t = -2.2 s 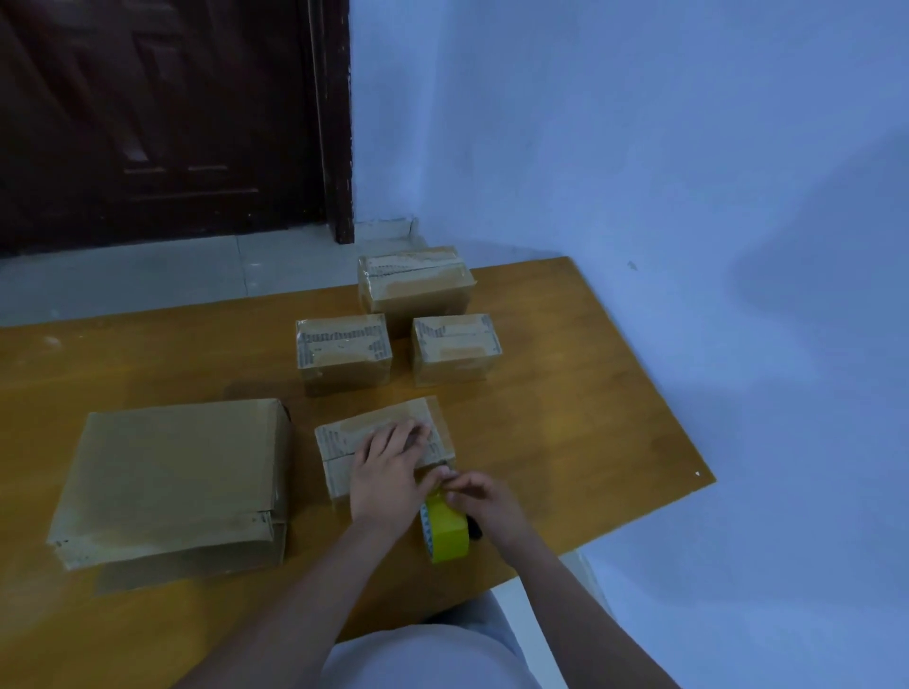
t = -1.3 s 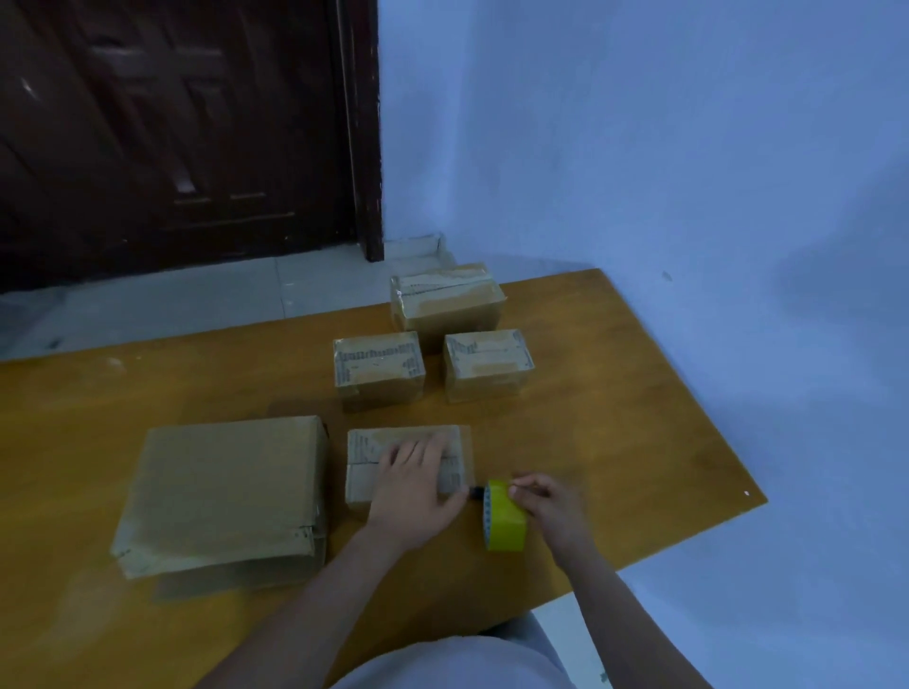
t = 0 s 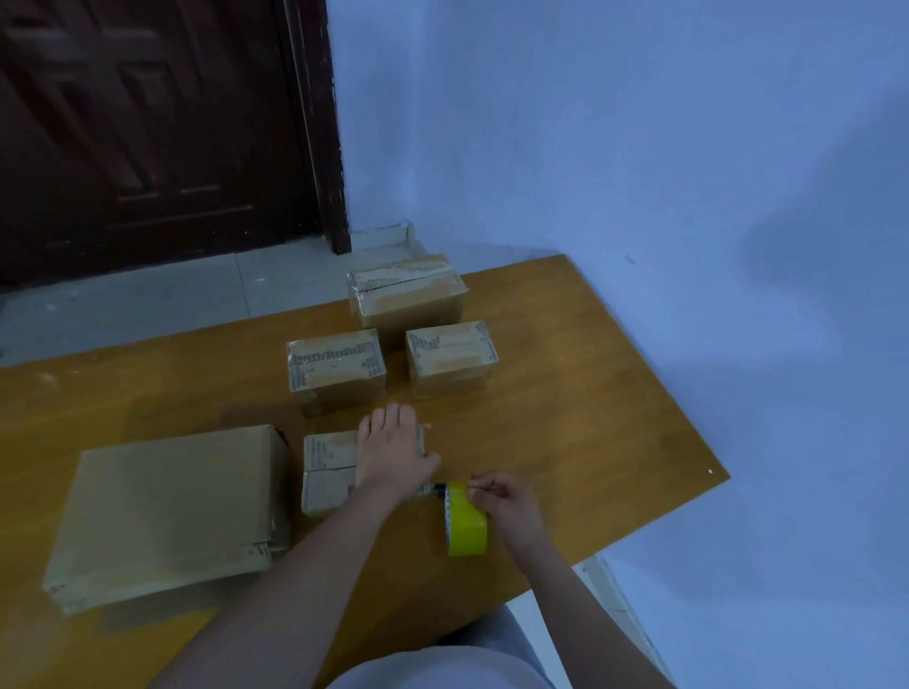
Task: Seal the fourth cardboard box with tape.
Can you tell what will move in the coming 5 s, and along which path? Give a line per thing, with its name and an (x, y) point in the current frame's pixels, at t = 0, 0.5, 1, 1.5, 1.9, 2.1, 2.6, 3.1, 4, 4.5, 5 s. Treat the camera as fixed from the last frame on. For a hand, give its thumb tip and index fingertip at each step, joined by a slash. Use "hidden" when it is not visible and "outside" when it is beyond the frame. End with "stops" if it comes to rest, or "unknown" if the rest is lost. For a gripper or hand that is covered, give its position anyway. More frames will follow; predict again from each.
small cardboard box: (364, 470) (364, 471) (364, 469) (364, 469) (364, 469) (366, 473) (364, 469) (364, 468) (418, 442) (420, 443) (384, 478)
yellow tape roll: (466, 519) (466, 519) (464, 519) (465, 521) (464, 522) (464, 523) (486, 521) (491, 519) (487, 523) (493, 526) (483, 481)
left hand: (435, 448)/(414, 425) (440, 443)/(431, 423) (437, 437)/(429, 425) (435, 436)/(426, 435) (432, 422)/(418, 437) (417, 434)/(409, 453) (421, 460)/(411, 480) (430, 499)/(425, 489) (412, 499)/(428, 506) (433, 500)/(401, 422) (437, 453)/(418, 396)
right hand: (466, 494)/(468, 494) (465, 491)/(467, 492) (463, 491)/(465, 492) (466, 494)/(468, 495) (465, 493)/(469, 494) (467, 493)/(470, 494) (490, 496)/(494, 497) (497, 494)/(499, 494) (489, 494)/(493, 497) (496, 499)/(500, 503) (484, 442)/(484, 442)

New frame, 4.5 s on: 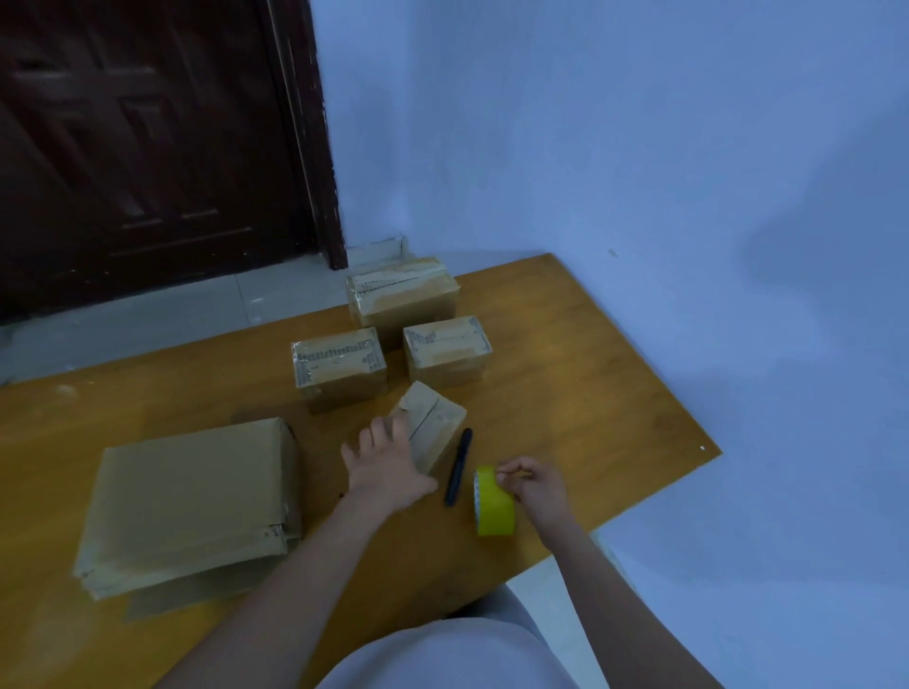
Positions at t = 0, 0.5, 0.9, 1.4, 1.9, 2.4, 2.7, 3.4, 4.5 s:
small cardboard box: (422, 430) (387, 461) stops
yellow tape roll: (494, 501) (480, 454) (475, 435) (480, 393) (495, 472) (486, 519) (481, 506) (462, 507) (459, 513)
left hand: (437, 480)/(403, 410) (437, 430)/(417, 380) (469, 377)/(458, 397) (446, 359)/(456, 377) (444, 335)/(446, 363) (435, 374)/(434, 400) (434, 381)/(434, 399) (426, 386)/(428, 403) (419, 413)/(409, 415)
right hand: (496, 477)/(500, 479) (480, 417)/(479, 416) (470, 379)/(465, 379) (493, 374)/(472, 376) (476, 427)/(508, 455) (471, 469)/(494, 496) (470, 467)/(491, 495) (452, 482)/(452, 498) (444, 479)/(446, 498)

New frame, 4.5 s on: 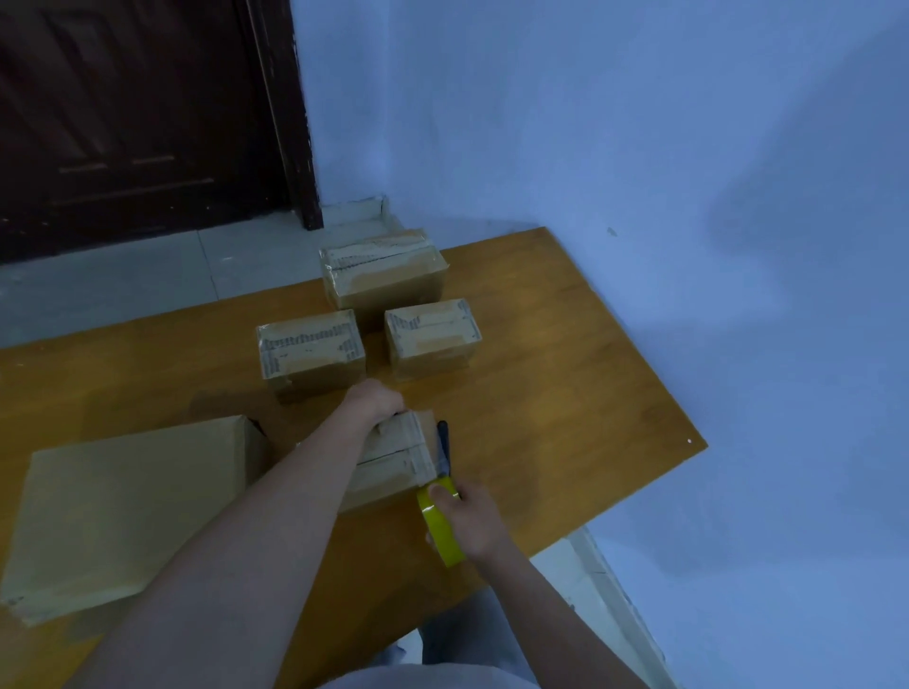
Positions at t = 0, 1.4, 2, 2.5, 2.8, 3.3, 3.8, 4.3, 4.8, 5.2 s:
black utility knife: (443, 452) (443, 452) (443, 452) (454, 443) (485, 433) (458, 463) (467, 470) (487, 453) (467, 443) (467, 443)
left hand: (401, 408)/(389, 411) (433, 468)/(400, 412) (441, 487)/(395, 412) (441, 488)/(395, 411) (442, 487)/(394, 412) (442, 484)/(395, 412) (444, 482)/(394, 414) (448, 485)/(392, 414) (449, 482)/(392, 415) (426, 469)/(392, 414)
right hand: (427, 485)/(429, 503) (426, 497)/(426, 522) (472, 471)/(459, 496) (453, 449)/(457, 446) (484, 432)/(486, 433) (447, 477)/(459, 465) (458, 477)/(471, 473) (487, 459)/(492, 458) (430, 484)/(430, 494) (428, 489)/(428, 500)

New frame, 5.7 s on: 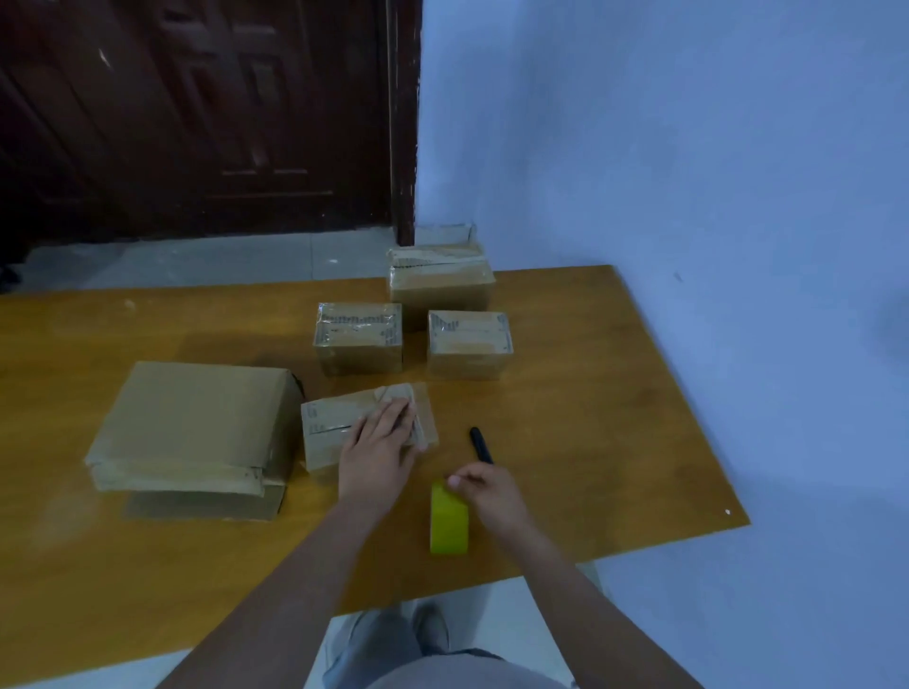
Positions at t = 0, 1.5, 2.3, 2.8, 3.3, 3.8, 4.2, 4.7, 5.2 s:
yellow tape roll: (449, 519) (432, 498) (446, 486) (437, 491) (433, 490) (431, 492) (441, 490) (433, 501) (431, 505)
left hand: (420, 437)/(408, 394) (434, 405)/(409, 368) (422, 395)/(418, 389) (422, 392)/(417, 392) (424, 391)/(420, 396) (435, 398)/(425, 400) (411, 450)/(422, 438) (398, 474)/(405, 458) (417, 432)/(433, 417)
right hand: (443, 479)/(444, 491) (448, 463)/(448, 477) (459, 453)/(460, 464) (452, 458)/(452, 475) (449, 457)/(451, 473) (449, 457)/(447, 468) (464, 453)/(461, 464) (457, 465)/(454, 477) (455, 470)/(451, 482)

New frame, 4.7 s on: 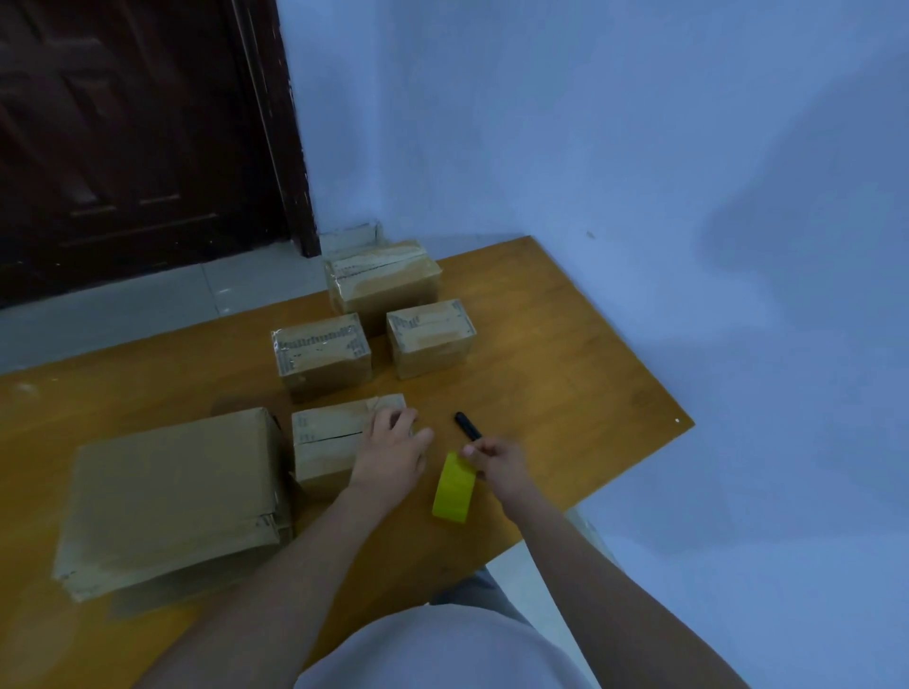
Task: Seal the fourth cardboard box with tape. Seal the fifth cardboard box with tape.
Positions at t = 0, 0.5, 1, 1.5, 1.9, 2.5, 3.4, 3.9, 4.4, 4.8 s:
small cardboard box: (351, 443) (352, 443) (354, 435) (372, 425) (434, 399) (461, 375) stops
large cardboard box: (176, 503) (176, 503) (176, 503) (176, 503) (176, 503) (176, 503) (207, 485) (310, 488) (296, 493) (296, 493)
yellow tape roll: (454, 487) (456, 491) (447, 514) (425, 496) (480, 453) (482, 462) (338, 493) (437, 442) (352, 346) (371, 261)
left hand: (408, 476)/(410, 459) (417, 430)/(426, 412) (317, 434)/(296, 412) (368, 446)/(354, 412) (424, 424)/(412, 393) (341, 424)/(324, 395) (123, 468)/(89, 480) (240, 447)/(209, 462) (344, 277)/(309, 308) (332, 184)/(316, 212)
right hand: (461, 449)/(463, 461) (461, 455)/(462, 466) (428, 466)/(431, 482) (417, 452)/(421, 466) (474, 422)/(485, 434) (453, 422)/(444, 433) (319, 443)/(333, 453) (413, 399)/(419, 410) (331, 285)/(320, 294) (326, 168)/(304, 159)

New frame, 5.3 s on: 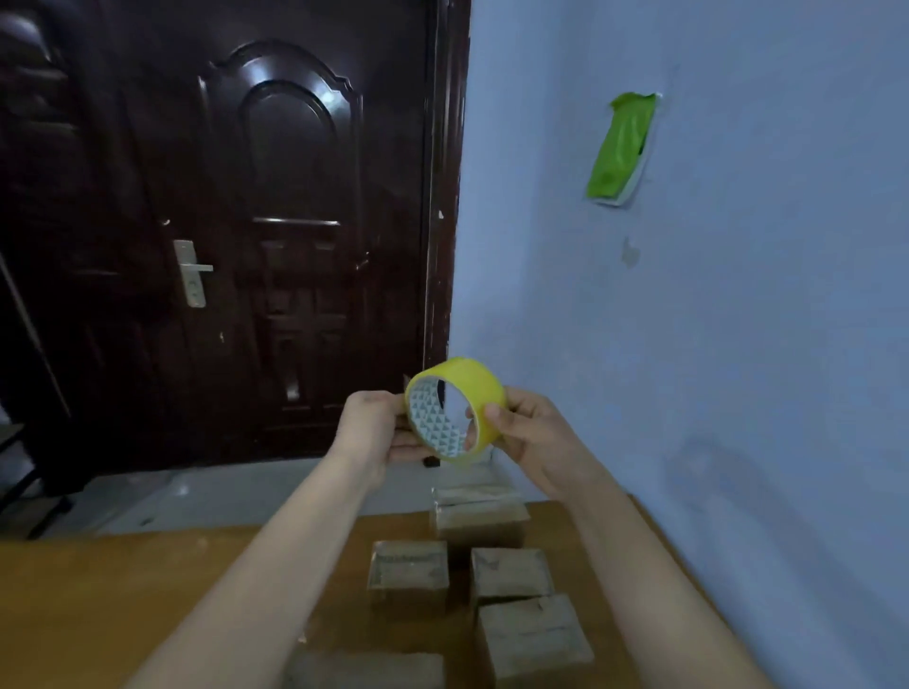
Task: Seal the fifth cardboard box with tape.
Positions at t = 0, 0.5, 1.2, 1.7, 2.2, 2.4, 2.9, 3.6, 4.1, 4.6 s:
large cardboard box: (366, 673) (366, 673) outside outside outside outside outside stops
yellow tape roll: (454, 411) (462, 562) (495, 675) outside outside outside outside outside outside outside
left hand: (410, 401)/(428, 410) (269, 506)/(276, 523) (284, 674)/outside (277, 668)/(279, 677) (287, 674)/(291, 666) (274, 674)/(281, 664) (264, 675)/(276, 661) (263, 675)/(274, 667) outside outside
right hand: (471, 404)/(464, 413) (448, 518)/(486, 542) (461, 640)/(506, 655) (451, 658)/(485, 688) (463, 662)/outside (445, 665)/outside (430, 667)/outside (429, 678)/outside (434, 685)/outside outside

